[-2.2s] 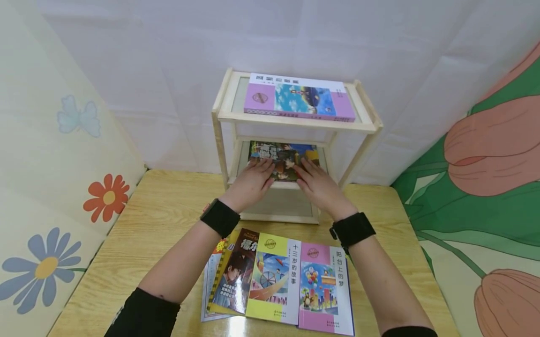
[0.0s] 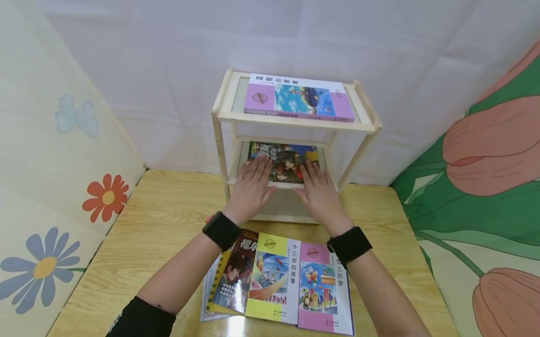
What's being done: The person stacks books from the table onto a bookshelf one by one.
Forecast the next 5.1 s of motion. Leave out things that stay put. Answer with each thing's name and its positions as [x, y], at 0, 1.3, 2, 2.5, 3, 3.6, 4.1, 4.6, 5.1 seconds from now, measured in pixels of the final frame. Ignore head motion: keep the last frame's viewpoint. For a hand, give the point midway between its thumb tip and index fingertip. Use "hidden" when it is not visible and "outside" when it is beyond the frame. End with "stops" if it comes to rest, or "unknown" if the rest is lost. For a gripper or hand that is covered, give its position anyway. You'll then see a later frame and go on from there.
pink and white book with colorful cover illustration: [325, 287] [325, 287] [325, 287] [325, 287] [325, 287] [323, 284] [321, 283] [319, 284] [314, 286]
left hand: [265, 174] [274, 232] [277, 270] [276, 273] unknown
right hand: [291, 178] [288, 228] [289, 276] [290, 300] [292, 303] [293, 295] [294, 291] [296, 296] [294, 302]

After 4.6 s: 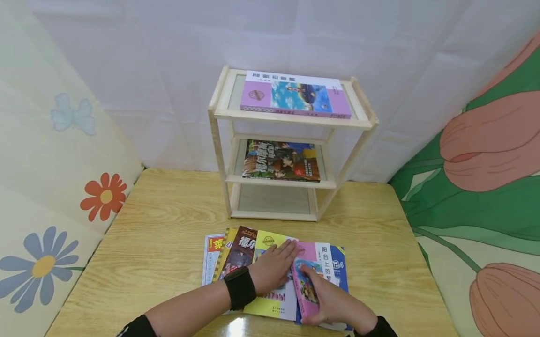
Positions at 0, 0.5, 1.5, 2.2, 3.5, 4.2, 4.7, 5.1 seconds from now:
pink and white book with colorful cover illustration: [316, 281] [312, 282] [309, 265] [302, 259] [283, 225] [292, 182] [286, 173] [283, 176]
left hand: [288, 266] [293, 262] [286, 256] [281, 261] [264, 227] [270, 184] [266, 176] [263, 180]
right hand: [294, 293] [293, 299] [305, 282] [316, 267] [303, 228] [309, 189] [299, 179] [296, 183]

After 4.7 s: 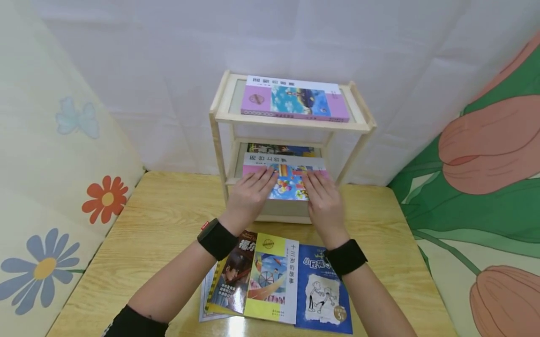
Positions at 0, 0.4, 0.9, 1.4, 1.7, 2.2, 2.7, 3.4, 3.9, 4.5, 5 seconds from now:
pink and white book with colorful cover illustration: [286, 176] [283, 179] [282, 179] [283, 169] [283, 165] stops
left hand: [266, 178] [263, 182] [266, 191] [267, 181] [266, 175] [266, 173] unknown
right hand: [299, 182] [295, 185] [289, 191] [288, 183] [287, 177] [287, 174] unknown

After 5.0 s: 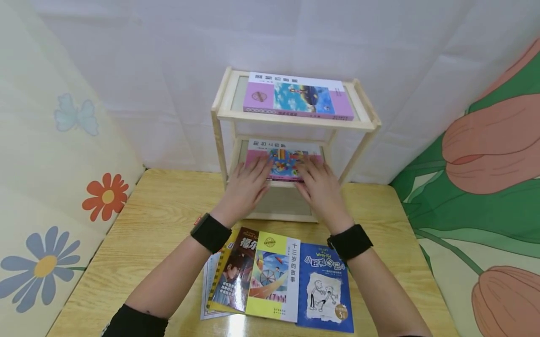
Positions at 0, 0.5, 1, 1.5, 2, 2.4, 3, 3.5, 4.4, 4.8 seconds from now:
yellow and white book: [273, 275] [273, 275] [273, 275] [273, 275] [275, 277] [279, 275] [281, 280] [281, 280] [282, 266] [284, 262]
left hand: [262, 176] [257, 232] [256, 261] [256, 261] [251, 262] [256, 256] [259, 255] [258, 258] [256, 251] [250, 257]
right hand: [287, 175] [270, 241] [256, 291] [251, 300] [253, 301] [261, 298] [264, 305] [268, 305] [291, 282] [300, 277]

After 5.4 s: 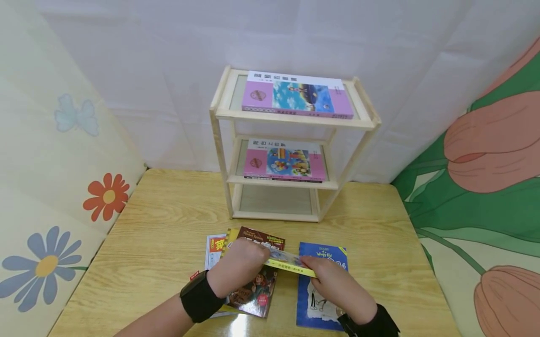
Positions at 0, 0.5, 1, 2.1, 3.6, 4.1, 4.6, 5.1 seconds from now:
yellow and white book: [283, 260] [284, 260] [286, 254] [290, 205] [285, 176] [285, 176] [285, 171] [285, 162]
left hand: [252, 258] [255, 263] [263, 257] [264, 210] [261, 179] [268, 189] [268, 182] unknown
right hand: [298, 270] [297, 265] [300, 257] [310, 214] [301, 180] [290, 189] [291, 182] [290, 171]

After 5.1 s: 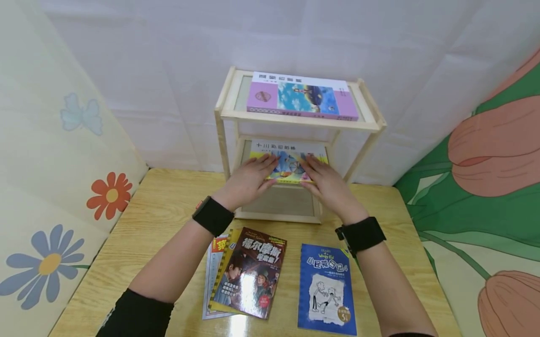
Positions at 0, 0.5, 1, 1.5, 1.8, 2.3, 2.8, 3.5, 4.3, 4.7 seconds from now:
right hand: [293, 172] [293, 168] [293, 166] [293, 166] [292, 166] [291, 166] [295, 170] [296, 234] [294, 280] [291, 283]

